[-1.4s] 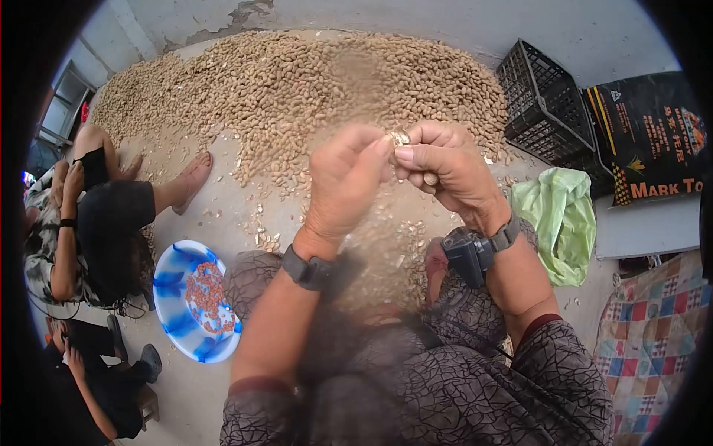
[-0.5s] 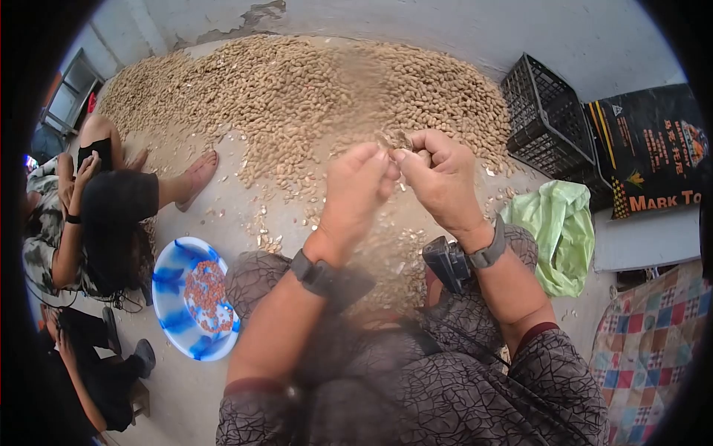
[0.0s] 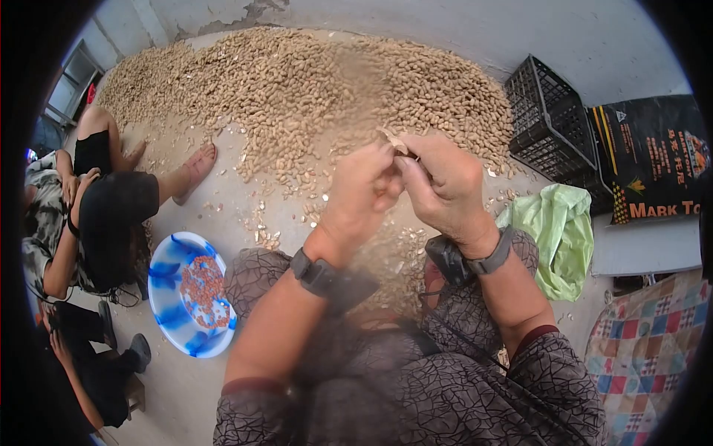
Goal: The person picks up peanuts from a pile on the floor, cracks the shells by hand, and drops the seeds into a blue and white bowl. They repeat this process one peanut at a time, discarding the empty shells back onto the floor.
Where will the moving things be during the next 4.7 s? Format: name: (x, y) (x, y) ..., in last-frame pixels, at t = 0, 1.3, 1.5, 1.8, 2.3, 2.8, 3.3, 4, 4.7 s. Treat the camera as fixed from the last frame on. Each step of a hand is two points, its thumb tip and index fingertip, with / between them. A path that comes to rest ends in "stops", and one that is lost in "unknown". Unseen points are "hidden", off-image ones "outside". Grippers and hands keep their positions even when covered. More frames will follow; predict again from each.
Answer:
peanut pod: hidden (421, 192) (429, 185) (401, 163) (404, 150) (402, 153) (401, 148) (399, 142) (416, 162)
left hand: (387, 149)/(393, 161) (416, 173)/(420, 167) (411, 169)/(415, 172) (384, 144)/(396, 160) (389, 143)/(404, 155) (405, 149)/(426, 150) (392, 139)/(422, 173) (388, 134)/(405, 128) (408, 150)/(410, 177)
right hand: (410, 161)/(405, 146) (408, 153)/(395, 178) (412, 149)/(397, 169) (408, 159)/(397, 151) (410, 154)/(406, 144) (405, 160)/(387, 152) (410, 151)/(395, 163) (411, 152)/(406, 153) (410, 169)/(417, 170)

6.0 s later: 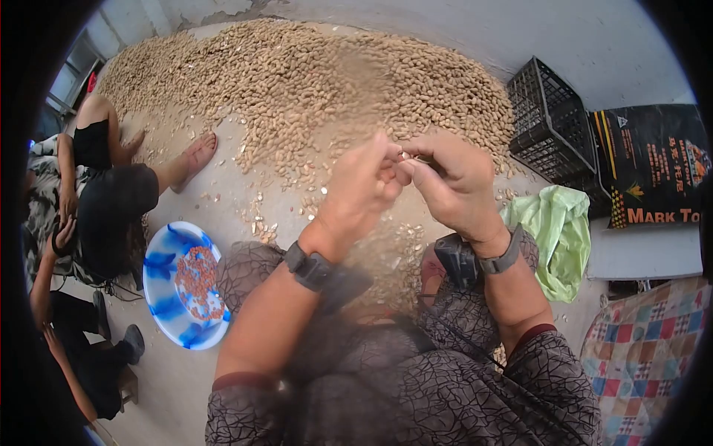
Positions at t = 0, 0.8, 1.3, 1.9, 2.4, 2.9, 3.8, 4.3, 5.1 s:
peanut pod: (402, 155) (413, 165) (409, 169) (419, 159) hidden hidden hidden hidden hidden
peanut pod: hidden hidden hidden hidden (442, 192) (441, 181) (400, 155) (400, 161) (407, 150)
left hand: (381, 133)/(402, 155) (409, 163)/(425, 156) (406, 176)/(426, 159) (396, 153)/(414, 159) (407, 160)/(422, 162) (435, 193)/(448, 172) (387, 133)/(405, 163) (388, 131)/(409, 155) (147, 211)/(161, 221)
right hand: (412, 162)/(410, 150) (424, 169)/(422, 156) (421, 174)/(412, 160) (430, 163)/(422, 155) (425, 136)/(406, 166) (433, 129)/(406, 156) (414, 148)/(408, 148) (415, 145)/(404, 142) (423, 136)/(421, 139)

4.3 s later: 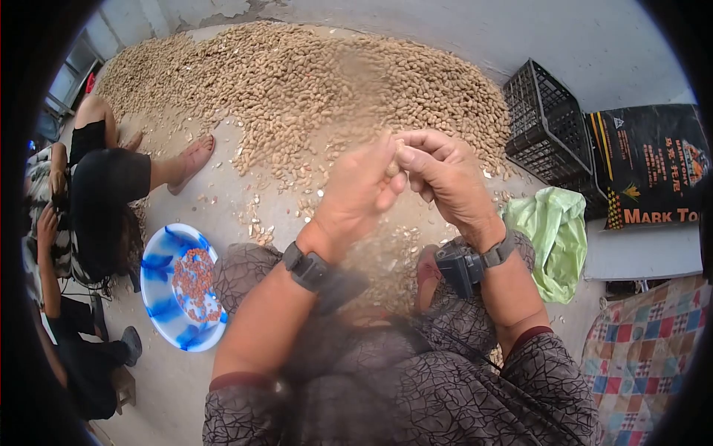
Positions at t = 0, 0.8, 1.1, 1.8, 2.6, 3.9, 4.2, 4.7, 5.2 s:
peanut pod: (394, 163) (402, 153) (390, 158) (401, 159) (432, 145) (407, 143) (403, 145) (397, 147) (391, 157)
left hand: (382, 134)/(403, 157) (145, 212)/(158, 223) (156, 264)/(172, 275) (356, 143)/(367, 151) (431, 166)/(449, 142) (404, 146)/(424, 151) (408, 142)/(422, 136) (386, 146)/(405, 143) (381, 142)/(388, 159)
right hand: (408, 147)/(398, 144) (417, 138)/(415, 142) (407, 141)/(403, 148) (412, 152)/(405, 147) (431, 150)/(410, 147) (403, 164)/(403, 161) (417, 142)/(415, 148) (401, 147)/(402, 161) (403, 159)/(401, 166)

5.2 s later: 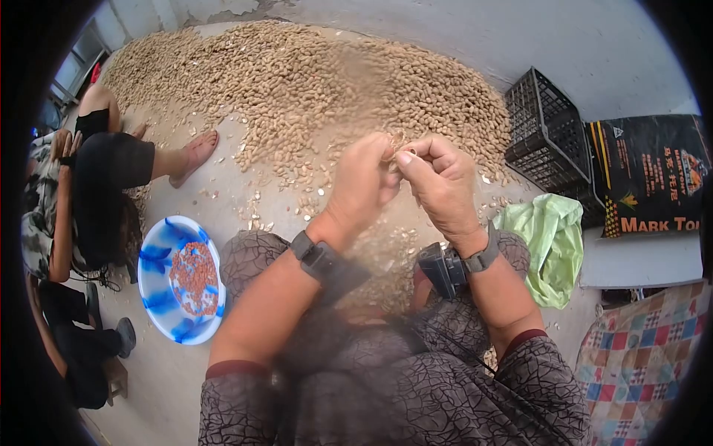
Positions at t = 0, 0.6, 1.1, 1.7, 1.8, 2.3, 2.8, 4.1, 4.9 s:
peanut pod: (393, 154) (405, 157) (408, 167) (408, 171) (406, 170) (400, 168) (405, 165) hidden hidden
peanut pod: hidden hidden hidden hidden hidden hidden hidden (420, 167) (399, 153)
left hand: (384, 139)/(391, 155) (397, 146)/(407, 158) (412, 177)/(422, 167) (405, 172)/(416, 172) (405, 172)/(415, 172) (407, 169)/(412, 169) (400, 173)/(420, 164) (415, 161)/(420, 169) (394, 138)/(414, 143)
right hand: (405, 156)/(403, 162) (417, 148)/(412, 151) (413, 164)/(412, 173) (416, 171)/(418, 172) (414, 172)/(414, 171) (411, 169)/(413, 169) (417, 166)/(419, 167) (420, 131)/(397, 157) (410, 143)/(395, 148)

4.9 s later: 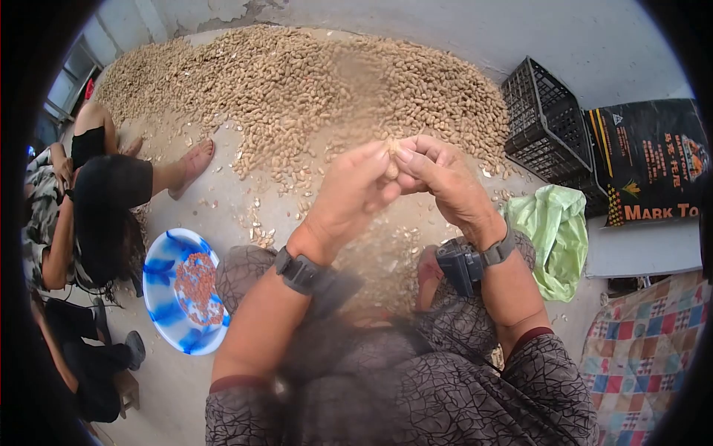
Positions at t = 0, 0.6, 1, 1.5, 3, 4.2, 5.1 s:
peanut pod: (392, 159) (410, 161) (415, 149) (410, 139) (387, 160) (430, 190) hidden
left hand: (386, 145)/(408, 148) (403, 170)/(425, 154) (413, 162)/(432, 149) (402, 158)/(418, 142) (374, 151)/(382, 163) (389, 176)/(406, 179) (207, 198)/(227, 202)
right hand: (403, 149)/(389, 154) (406, 161)/(379, 164) (408, 151)/(386, 155) (402, 149)/(396, 158) (397, 147)/(395, 162) (424, 181)/(425, 181) (379, 162)/(386, 171)

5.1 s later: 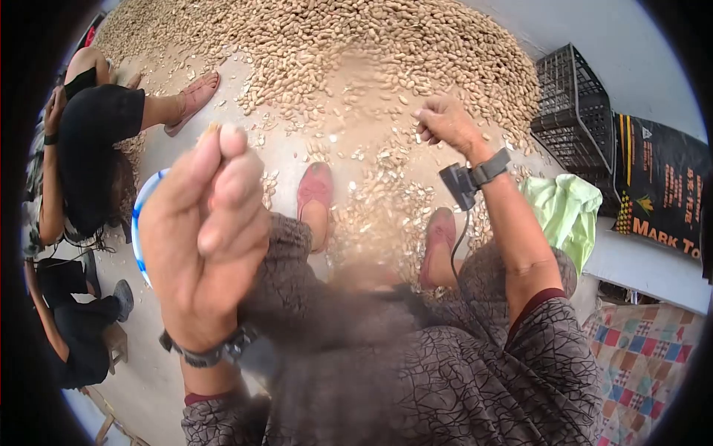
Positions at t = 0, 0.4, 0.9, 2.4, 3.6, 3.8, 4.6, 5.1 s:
handful of unshelled peanuts: hidden hidden hidden (449, 125) (450, 122) (443, 124) (449, 128) (436, 80)
left hand: (201, 131)/(232, 137) (185, 114)/(192, 116) (219, 61)/(246, 75) (207, 47)/(267, 61) (256, 58)/(279, 73) (269, 46)/(291, 59) (271, 59)/(291, 63) (259, 71)/(281, 79)
right hand: (415, 112)/(420, 123) (373, 109)/(377, 112) (371, 107)/(371, 109) (446, 120)/(447, 128) (449, 115)/(449, 122) (444, 116)/(440, 118) (447, 118)/(446, 125) (435, 71)/(434, 71)

